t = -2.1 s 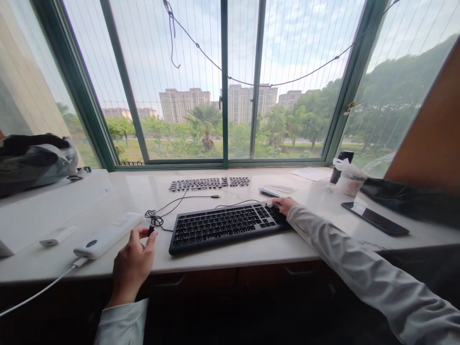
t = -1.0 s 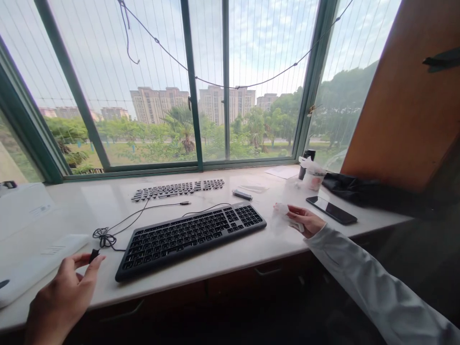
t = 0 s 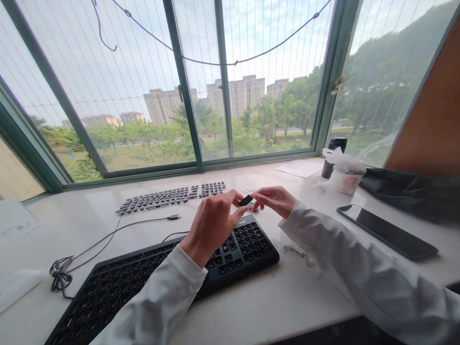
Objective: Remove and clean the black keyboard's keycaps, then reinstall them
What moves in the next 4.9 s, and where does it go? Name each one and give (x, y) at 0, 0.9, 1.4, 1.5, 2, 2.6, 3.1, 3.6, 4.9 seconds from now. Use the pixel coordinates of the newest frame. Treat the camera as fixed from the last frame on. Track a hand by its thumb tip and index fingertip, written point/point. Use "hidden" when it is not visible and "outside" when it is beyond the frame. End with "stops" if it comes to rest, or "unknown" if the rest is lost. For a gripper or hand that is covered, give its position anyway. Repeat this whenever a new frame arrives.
long black keycap: (246, 200) hidden hidden hidden hidden hidden hidden hidden (265, 247)
left hand: (249, 209)/(244, 202) (254, 176)/(244, 179) (260, 214)/(250, 220) (256, 225)/(245, 232) (245, 239)/(238, 248) (246, 242)/(237, 250) (246, 242)/(237, 251) (246, 243)/(238, 251) (261, 264)/(266, 262)
right hand: (252, 196)/(247, 201) (267, 235)/(258, 234) (266, 243)/(260, 238) (265, 242)/(260, 237) (266, 240)/(265, 239) (264, 239)/(266, 239) (264, 240)/(267, 239) (264, 242)/(267, 239) (267, 245)/(264, 240)

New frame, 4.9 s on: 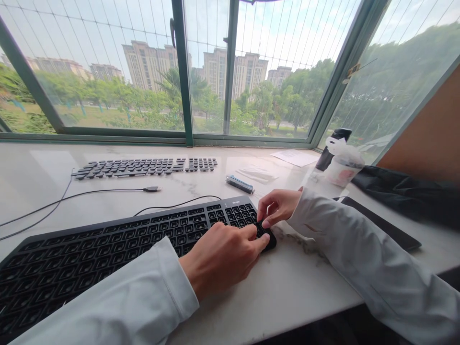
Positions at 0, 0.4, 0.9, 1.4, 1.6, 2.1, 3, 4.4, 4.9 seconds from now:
long black keycap: (261, 231) (260, 234) (260, 234) (259, 232) (258, 230) (258, 230) (260, 230) (254, 226) (231, 228)
left hand: (257, 249)/(261, 246) (254, 254)/(257, 251) (254, 252)/(252, 253) (256, 249)/(256, 248) (260, 245)/(263, 241) (264, 245)/(262, 242) (264, 244)/(258, 251) (248, 242)/(255, 234) (208, 198)/(203, 205)
right hand: (263, 229)/(257, 223) (263, 227)/(259, 221) (260, 225)/(258, 220) (259, 228)/(259, 223) (259, 228)/(258, 223) (257, 230)/(259, 224) (258, 231)/(259, 223) (250, 224)/(255, 213) (233, 210)/(244, 220)

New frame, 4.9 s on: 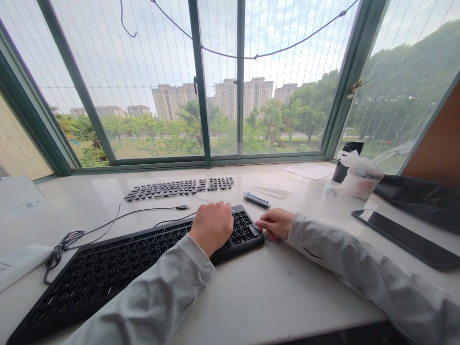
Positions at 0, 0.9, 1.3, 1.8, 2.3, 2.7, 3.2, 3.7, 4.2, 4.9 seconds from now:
long black keycap: hidden hidden hidden hidden hidden hidden (236, 179) (250, 219) (248, 226) (250, 229)
left hand: (231, 214)/(227, 219) (226, 206)/(221, 213) (223, 206)/(218, 210) (221, 207)/(217, 209) (220, 209)/(217, 210) (219, 208)/(218, 210) (219, 208)/(218, 209) (220, 206)/(216, 208) (222, 207)/(217, 209) (224, 207)/(221, 210)
right hand: (253, 224)/(264, 234) (268, 207)/(274, 205) (273, 205)/(280, 208) (261, 207)/(272, 205) (236, 180)/(238, 178) unknown

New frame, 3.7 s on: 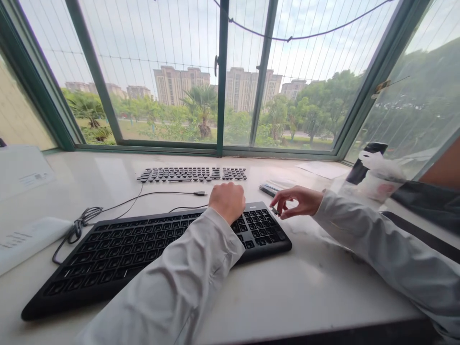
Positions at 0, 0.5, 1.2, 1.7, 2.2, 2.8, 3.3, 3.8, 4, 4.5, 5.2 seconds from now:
long black keycap: (275, 211) (273, 218) (274, 221) (274, 221) (274, 221) (274, 221) (274, 221) (273, 221) stops
left hand: (244, 195)/(237, 197) (246, 196)/(239, 198) (250, 196)/(244, 199) (251, 197)/(245, 199) (250, 197)/(244, 199) (249, 197)/(243, 199) (250, 197)/(243, 199) (250, 197)/(244, 199) (250, 197)/(244, 199) (266, 204)/(255, 209) (267, 220)/(261, 224)
right hand: (281, 219)/(270, 208) (277, 226)/(268, 216) (278, 224)/(270, 218) (281, 221)/(276, 221) (276, 223)/(270, 222) (277, 223)/(272, 218) (277, 222)/(272, 218) (277, 222)/(276, 219) (276, 223)/(275, 219) (275, 223)/(271, 222) (274, 225)/(274, 224)

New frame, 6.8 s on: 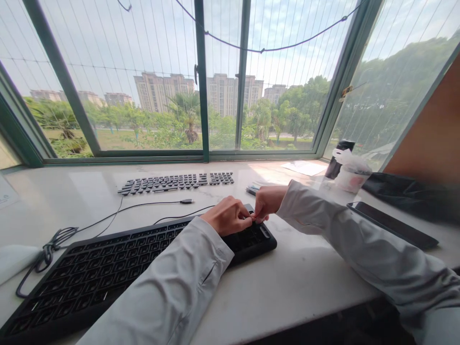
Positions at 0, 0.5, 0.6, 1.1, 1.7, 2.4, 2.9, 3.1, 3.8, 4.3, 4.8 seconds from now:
small black keycap: hidden hidden hidden hidden hidden (234, 169) (250, 205) (250, 209) (252, 212) stops
left hand: (253, 220)/(247, 227) (245, 205)/(240, 212) (243, 204)/(239, 210) (232, 202)/(228, 205) stops
right hand: (259, 223)/(257, 221) (256, 218)/(255, 216) (257, 220)/(255, 218) (248, 188)/(251, 189) unknown

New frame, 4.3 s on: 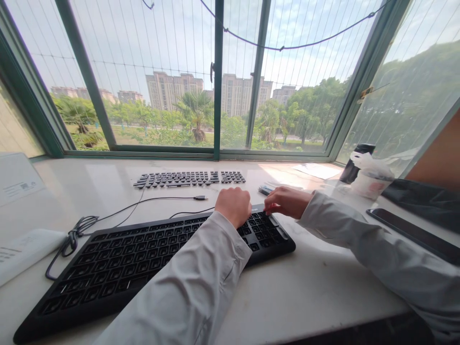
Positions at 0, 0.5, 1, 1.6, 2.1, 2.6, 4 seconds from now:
right hand: (266, 213)/(268, 215) (265, 214)/(267, 217) (265, 214)/(267, 216) (268, 215)/(269, 216) (266, 215)/(267, 215) (265, 212)/(263, 212) (326, 226)/(324, 213)

